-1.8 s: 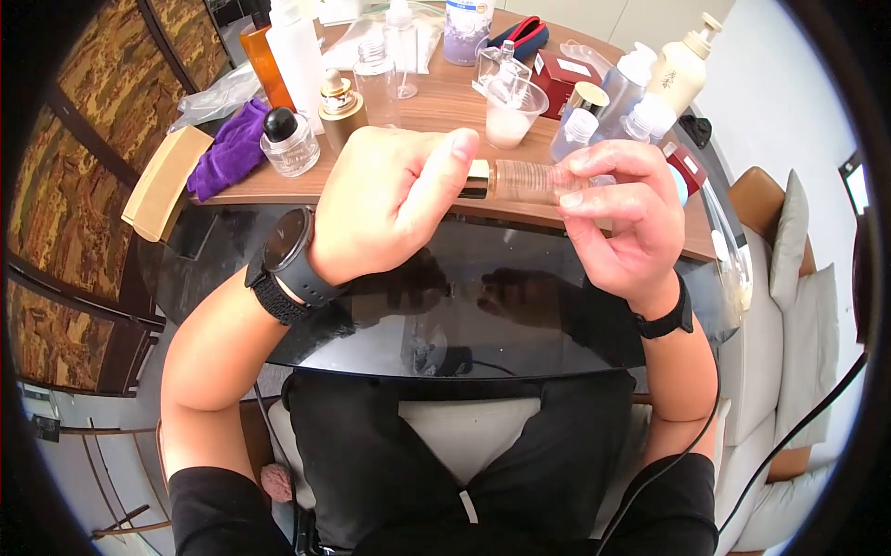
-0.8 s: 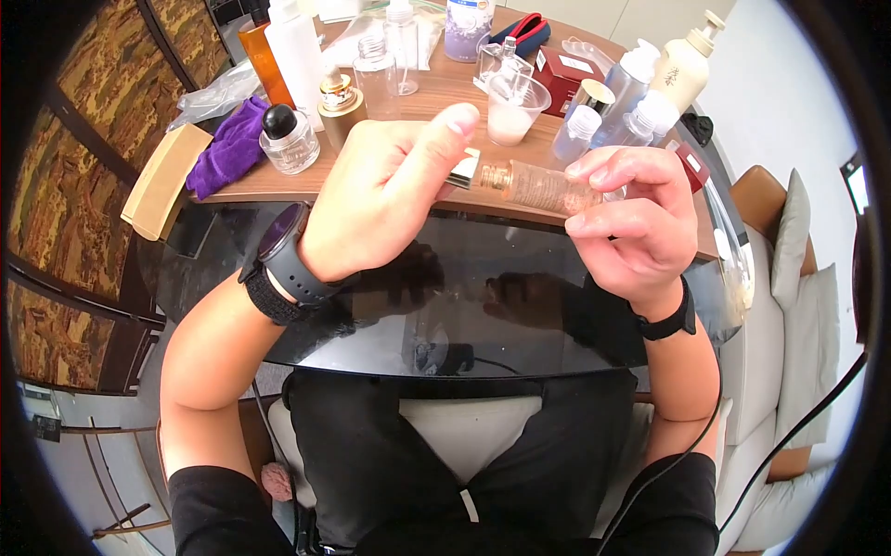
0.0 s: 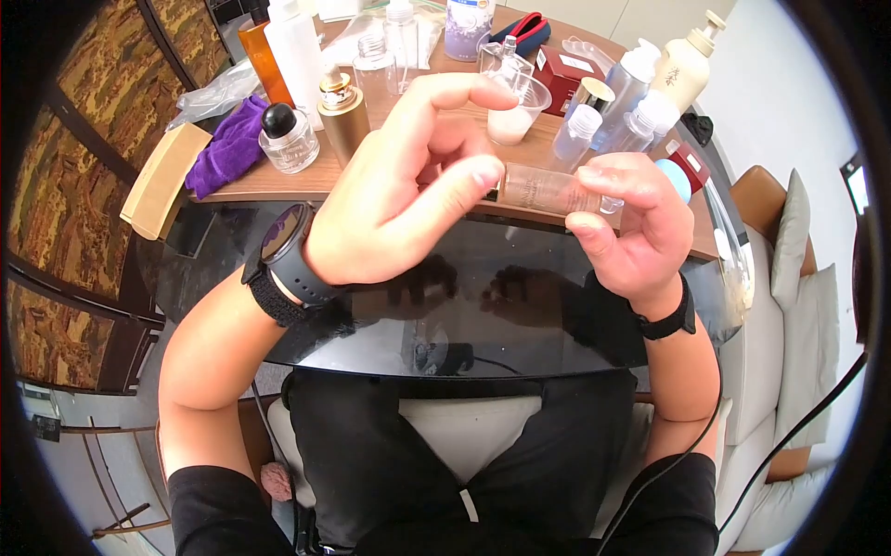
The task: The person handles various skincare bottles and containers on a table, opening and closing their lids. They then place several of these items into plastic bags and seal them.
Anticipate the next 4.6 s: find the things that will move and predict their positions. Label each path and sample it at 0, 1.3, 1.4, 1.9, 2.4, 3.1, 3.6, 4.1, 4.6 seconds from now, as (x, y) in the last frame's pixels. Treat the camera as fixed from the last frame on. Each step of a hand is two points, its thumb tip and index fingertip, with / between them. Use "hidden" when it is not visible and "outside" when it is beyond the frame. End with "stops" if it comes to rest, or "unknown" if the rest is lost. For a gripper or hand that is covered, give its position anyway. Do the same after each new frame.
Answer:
small clear glass bottle with gold cap: (529, 189) (469, 157) (469, 141) stops
slim clear plastic bottle with translucent cap: (575, 136) (569, 157) (571, 159) (532, 185) (514, 183) (507, 172) (504, 183) (502, 153) (501, 172)
left hand: (494, 199)/(484, 83) (469, 158)/(488, 111) (471, 163)/(489, 105) (507, 228)/(525, 149) (497, 219)/(505, 155) (482, 198)/(479, 158) (488, 197)/(467, 181) (482, 192)/(462, 133) (484, 204)/(468, 143)
right hand: (565, 213)/(587, 169) (583, 144)/(590, 115) (586, 145)/(594, 118) (584, 194)/(592, 162) (573, 204)/(588, 182) (562, 202)/(583, 122) (573, 205)/(590, 150) (572, 216)/(572, 215) (629, 185)/(624, 121)

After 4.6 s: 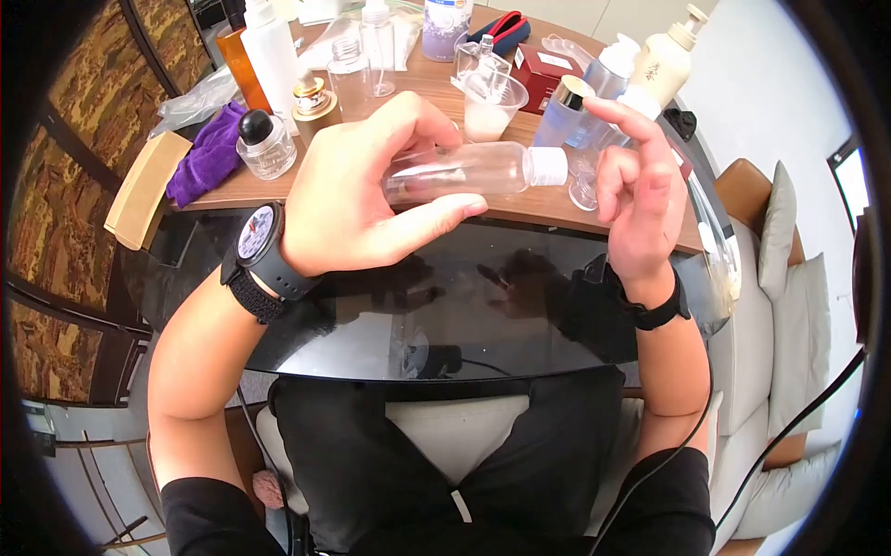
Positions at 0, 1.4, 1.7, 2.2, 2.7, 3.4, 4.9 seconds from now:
slim clear plastic bottle with translucent cap: (475, 172) (534, 152) (540, 152) stops
white cream jar with blue lid: (669, 182) (669, 182) (669, 182) (669, 182) (678, 171) (451, 144) (413, 153)
left hand: (459, 205)/(441, 144) (455, 185)/(460, 130) (445, 181)/(449, 143) (456, 174)/(448, 157) (454, 185)/(447, 170) (441, 210)/(460, 106) (374, 142)/(428, 95)
right hand: (606, 182)/(601, 117) (553, 132)/(561, 117) (563, 125)/(579, 97) (659, 147)/(673, 148) (655, 156)/(670, 138) (471, 206)/(485, 84) (471, 199)/(473, 192)

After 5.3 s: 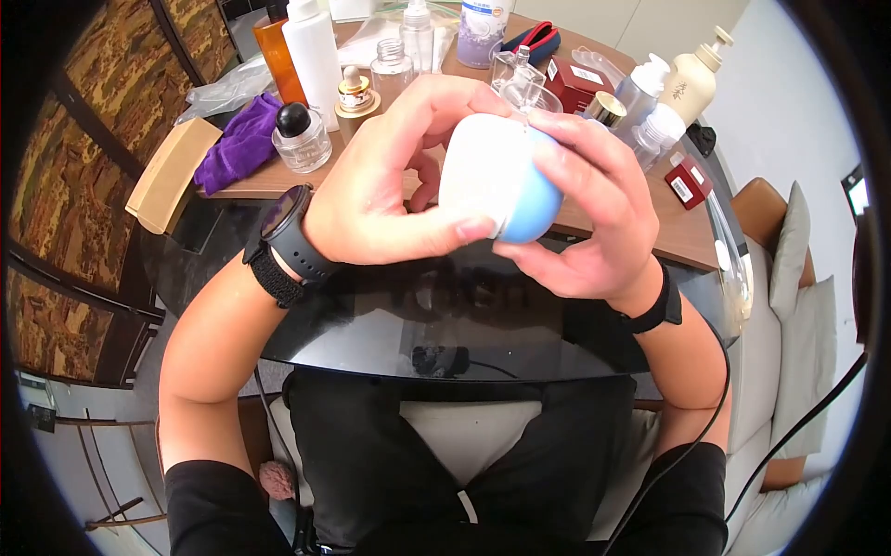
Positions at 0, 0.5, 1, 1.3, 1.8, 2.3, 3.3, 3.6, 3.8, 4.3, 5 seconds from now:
white cream jar with blue lid: (500, 178) (513, 178) (736, 109) (692, 194) (679, 196) stops
wide clear bottle with large white cap: (663, 129) (663, 129) (663, 129) (663, 129) (663, 129) (671, 138) (515, 179) (504, 181) (511, 187) (508, 175) (505, 171)
left hand: (486, 231)/(483, 107) (479, 217)/(489, 210) (490, 210)/(513, 137) (472, 193)/(499, 138) (477, 188)/(498, 157) (475, 194)/(486, 174) (478, 217)/(506, 138) (480, 233)/(498, 130) (480, 231)/(506, 136) (481, 232)/(490, 123) (486, 219)/(493, 124)
right hand: (502, 232)/(526, 154) (509, 242)/(533, 117) (714, 130)/(732, 86) (683, 201)/(688, 168) (694, 135)/(714, 142) (668, 125)/(672, 106) (548, 201)/(553, 133) (541, 223)/(561, 126) (552, 217)/(559, 117) (559, 215)/(562, 167) (561, 205)/(558, 157)

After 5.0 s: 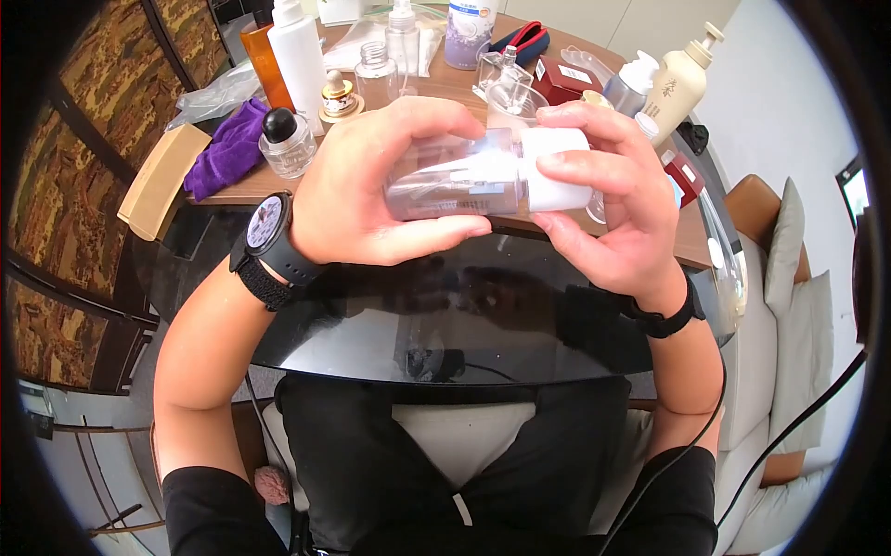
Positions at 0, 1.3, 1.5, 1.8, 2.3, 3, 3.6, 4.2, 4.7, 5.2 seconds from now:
wide clear bottle with large white cap: (484, 174) (483, 162) (480, 165) (484, 170) (496, 185) (486, 177) (651, 142) (687, 130) (668, 135) (668, 135)
gold dropper bottle: (341, 104) (341, 104) (341, 104) (341, 104) (341, 104) (341, 104) (341, 104) (341, 104) (341, 104) (349, 130)
left hand: (470, 222)/(473, 126) (473, 214)/(468, 108) (471, 219)/(462, 112) (471, 226)/(465, 119) (462, 210)/(496, 145) (476, 224)/(482, 127) (496, 223)/(486, 101) (462, 185)/(478, 130) (410, 118)/(411, 83) (349, 91)/(341, 66)
right hand: (546, 207)/(541, 158) (547, 211)/(573, 115) (549, 205)/(571, 128) (544, 212)/(568, 131) (533, 241)/(569, 120) (531, 222)/(561, 133) (669, 212)/(744, 123) (680, 101)/(698, 94) (672, 107)/(689, 109) (715, 94)/(723, 108)

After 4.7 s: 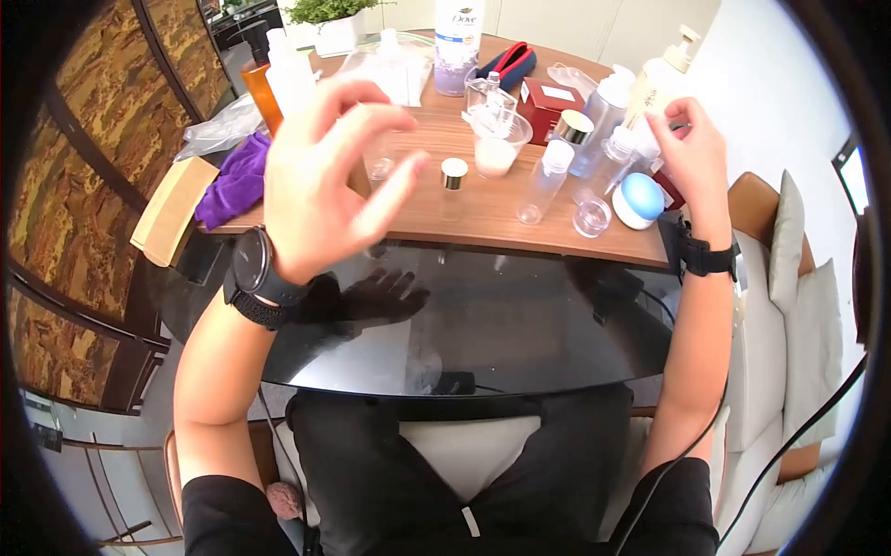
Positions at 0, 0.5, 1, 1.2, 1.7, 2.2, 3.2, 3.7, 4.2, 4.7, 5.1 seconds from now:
gold dropper bottle: (358, 175) (345, 166) (390, 176) (459, 234) (488, 223) (489, 217) (488, 220) (490, 216) (487, 223) (386, 227) (334, 171)
left hand: (396, 154)/(394, 123) (343, 129)/(334, 105) (297, 180)/(284, 129) (384, 236)/(391, 186) (435, 227)/(422, 183) (421, 235)/(402, 179) (423, 176)/(368, 228) (435, 213)/(421, 191) (436, 229)/(424, 195) (352, 193)/(330, 191) (335, 120)/(297, 134)
right hand: (652, 116)/(670, 116) (686, 99)/(696, 112) (573, 197)/(594, 163) (491, 300)/(500, 205) (494, 260)/(497, 196) (497, 251)/(503, 197) (499, 251)/(505, 210) (496, 251)/(511, 194) (492, 260)/(506, 203) (484, 285)/(495, 195) (496, 247)/(505, 184)

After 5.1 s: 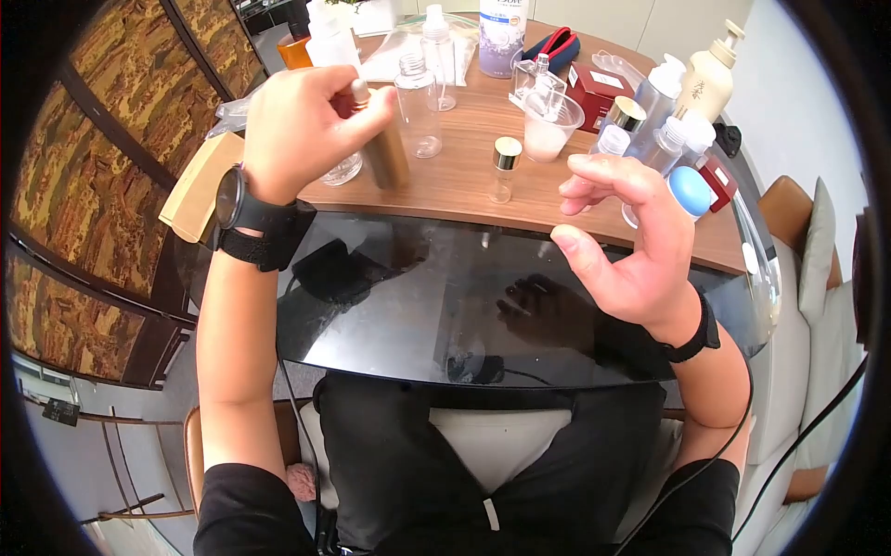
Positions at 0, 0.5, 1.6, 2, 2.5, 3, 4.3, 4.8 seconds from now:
small clear glass bottle with gold cap: (504, 168) (504, 168) (526, 196) (527, 198) (520, 188) (528, 204) (508, 183) (515, 191)
gold dropper bottle: (383, 143) (389, 120) stops
left hand: (382, 93)/(340, 107) (401, 80)/(359, 78) (508, 223)/(512, 181) (508, 224)/(508, 188) (496, 206)/(504, 166) (490, 197)/(498, 148) (500, 225)/(479, 160) (503, 230)/(499, 175)
right hand: (554, 231)/(570, 165) (520, 248)/(519, 164) (559, 201)/(576, 185) (554, 223)/(576, 162) (566, 209)/(569, 195) (575, 221)/(578, 231) (572, 223)/(576, 192) (556, 216)/(568, 180)

